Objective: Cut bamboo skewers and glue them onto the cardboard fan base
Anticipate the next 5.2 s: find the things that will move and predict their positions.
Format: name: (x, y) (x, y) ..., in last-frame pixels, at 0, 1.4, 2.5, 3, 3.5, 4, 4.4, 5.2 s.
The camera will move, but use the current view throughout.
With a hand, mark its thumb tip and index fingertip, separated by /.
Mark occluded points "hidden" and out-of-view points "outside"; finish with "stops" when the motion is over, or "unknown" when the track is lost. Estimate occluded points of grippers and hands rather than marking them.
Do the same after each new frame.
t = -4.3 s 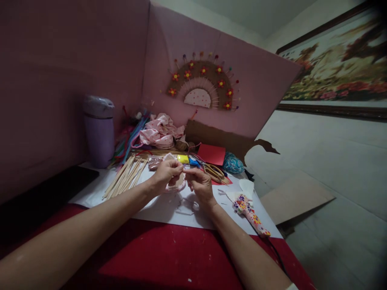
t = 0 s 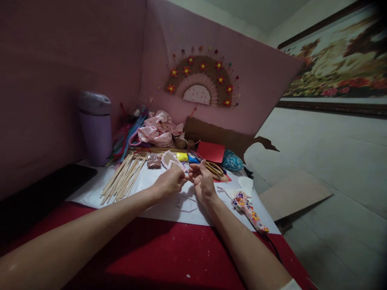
pink-trimmed cardboard semicircle: (175, 172) (175, 172) (175, 172) (174, 174) (174, 168) (178, 159) (177, 176) (178, 185)
left hand: (186, 180)/(184, 186) outside (195, 268)/(203, 275) (170, 173)/(170, 169) (173, 171)/(169, 171) (174, 166)/(174, 170) (173, 176)/(171, 177) (175, 174)/(176, 173)
right hand: (203, 159)/(193, 165) (203, 161)/(197, 168) (201, 164)/(195, 171) (185, 173)/(186, 171) (183, 170)/(184, 172) (182, 171)/(183, 175) (205, 164)/(196, 167) (188, 168)/(183, 166)

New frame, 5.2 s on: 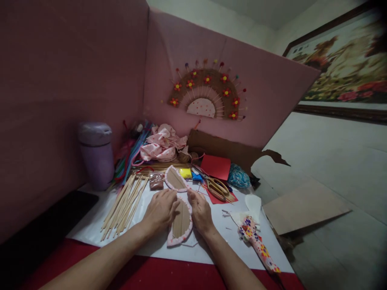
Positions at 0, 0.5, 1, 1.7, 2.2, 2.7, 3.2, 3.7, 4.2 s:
floral hot glue gun: (254, 238) (254, 238) (254, 238) (254, 238) (254, 238) (253, 234) (255, 235) (290, 231) (306, 239)
single bamboo skewer: hidden hidden (147, 174) (201, 193) (210, 211) stops
left hand: (178, 201)/(180, 197) (142, 188)/(144, 192) (141, 185)/(144, 186) (174, 190)/(173, 184) (168, 193)/(167, 189) (175, 203)/(171, 201) (233, 230)/(239, 229) (232, 228)/(233, 228) (234, 221)/(239, 218)
right hand: (192, 194)/(187, 190) (199, 192)/(191, 193) (215, 188)/(206, 188) (211, 204)/(206, 204) (225, 198)/(221, 198) (254, 244)/(258, 234) (253, 242)/(253, 231) (288, 230)/(286, 231) (302, 242)/(287, 234)

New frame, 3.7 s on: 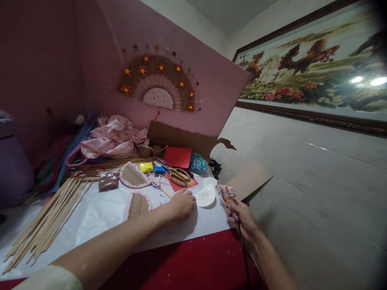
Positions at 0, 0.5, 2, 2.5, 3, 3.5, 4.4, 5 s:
pink-trimmed cardboard semicircle: (138, 206) (138, 206) (124, 193) (115, 188) (116, 189) stops
floral hot glue gun: (229, 199) (235, 204) (130, 212) (126, 222) (128, 221) (123, 222) stops
left hand: (190, 210)/(191, 210) (191, 204)/(196, 200) (127, 188)/(131, 182) (120, 186)/(123, 182) (121, 187)/(127, 182) (120, 188)/(125, 184) stops
right hand: (228, 199)/(228, 200) (231, 204)/(224, 201) (156, 216)/(153, 213) (146, 226)/(144, 236) (143, 230)/(144, 250) (146, 226)/(143, 244) stops

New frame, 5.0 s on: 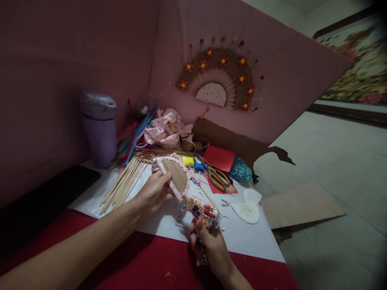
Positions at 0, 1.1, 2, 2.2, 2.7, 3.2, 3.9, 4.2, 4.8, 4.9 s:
right hand: (195, 217)/(190, 233) (193, 221)/(188, 235) (192, 222)/(190, 243) (192, 223)/(189, 242) (192, 223)/(189, 241) (192, 221)/(188, 239) (198, 218)/(190, 228) (198, 219)/(189, 228) (195, 222)/(189, 236) (195, 223)/(191, 239)

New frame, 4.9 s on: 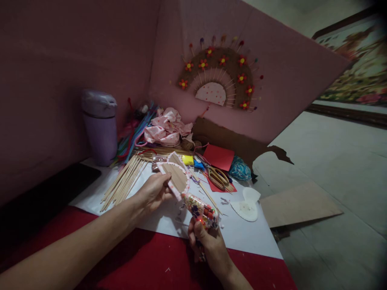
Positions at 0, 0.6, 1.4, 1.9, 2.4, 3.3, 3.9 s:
pink-trimmed cardboard semicircle: (175, 179) (173, 179) (177, 183) (175, 179) (171, 169) (173, 172) (172, 173)
floral hot glue gun: (201, 213) (203, 214) (201, 217) (201, 220) (227, 209) (248, 209) (253, 220)
single bamboo skewer: (208, 197) (208, 197) (208, 197) (208, 197) (208, 197) (208, 197) (206, 189)
left hand: (173, 176)/(179, 172) (173, 175)/(178, 173) (174, 181)/(179, 176) (169, 176)/(174, 169) (170, 166)/(175, 164) (170, 170)/(175, 167) (169, 170)/(175, 167)
right hand: (195, 219)/(190, 235) (195, 221)/(193, 239) (191, 226)/(191, 238) (191, 231)/(189, 231) (220, 217)/(206, 211) (246, 203)/(242, 201) (214, 187)/(211, 188)

